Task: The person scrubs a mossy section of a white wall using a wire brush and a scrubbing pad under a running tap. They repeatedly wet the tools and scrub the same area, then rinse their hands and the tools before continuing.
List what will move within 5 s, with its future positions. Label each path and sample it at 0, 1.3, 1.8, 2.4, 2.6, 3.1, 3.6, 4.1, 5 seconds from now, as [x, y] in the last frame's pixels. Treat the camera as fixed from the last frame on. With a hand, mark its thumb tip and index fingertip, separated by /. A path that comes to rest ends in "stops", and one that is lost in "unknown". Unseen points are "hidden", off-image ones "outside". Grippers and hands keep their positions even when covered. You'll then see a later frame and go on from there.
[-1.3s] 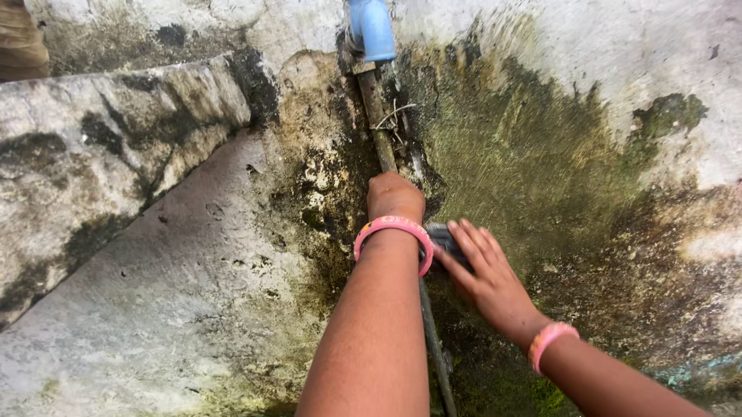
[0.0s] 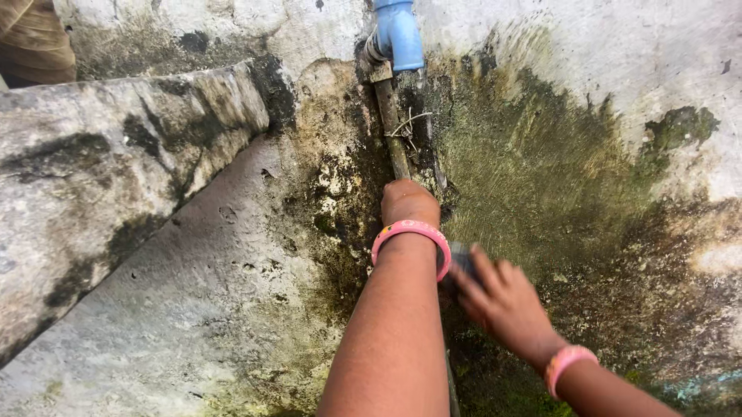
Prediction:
dark oval scrub brush: [461, 266] [700, 177] [628, 201] [502, 254] [501, 154] [479, 234] [463, 241] [505, 134] [406, 264]
left hand: [419, 200]/[415, 206] [421, 213]/[418, 227] [421, 213]/[416, 217] [420, 214]/[413, 216] [418, 212]/[411, 215] [420, 206]/[408, 210] [421, 214]/[410, 212] [426, 207]/[413, 209] [423, 256]/[414, 258]
right hand: [463, 300]/[450, 259] [666, 212]/[690, 162] [635, 229]/[611, 193] [532, 290]/[476, 261] [513, 201]/[490, 152] [506, 261]/[466, 231] [489, 276]/[452, 242] [502, 179]/[494, 133] [429, 291]/[414, 204]

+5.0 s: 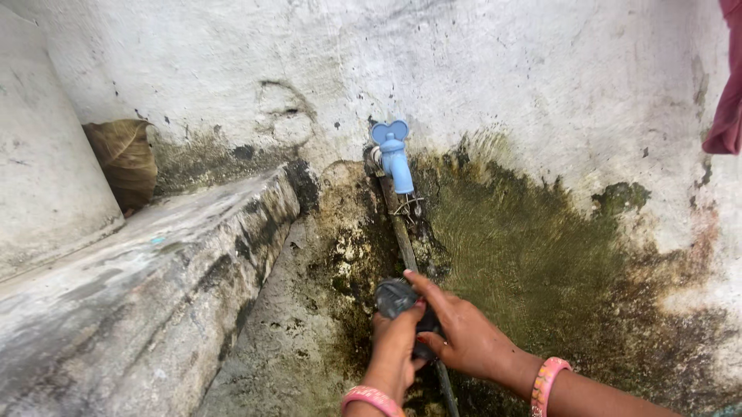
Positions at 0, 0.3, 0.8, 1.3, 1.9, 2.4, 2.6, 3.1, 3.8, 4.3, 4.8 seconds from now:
dark oval scrub brush: [405, 313] [387, 296] [364, 210] [363, 196] [369, 218] [359, 211] [387, 274] [363, 207] [375, 244] [364, 211] [341, 187]
left hand: [419, 305]/[412, 306] [393, 305]/[392, 302] [353, 220]/[328, 173] [381, 211]/[353, 184] [379, 246]/[371, 203] [365, 255]/[366, 201] [387, 312]/[391, 256] [369, 244]/[367, 197] [382, 269]/[374, 230] [374, 246]/[363, 199] [356, 226]/[342, 182]
right hand: [424, 335]/[408, 266] [406, 303]/[379, 256] [436, 228]/[422, 168] [437, 232]/[422, 176] [441, 230]/[423, 175] [439, 229]/[422, 177] [456, 219]/[422, 176] [442, 228]/[422, 182] [450, 222]/[417, 184] [432, 240]/[412, 188] [443, 242]/[415, 185]

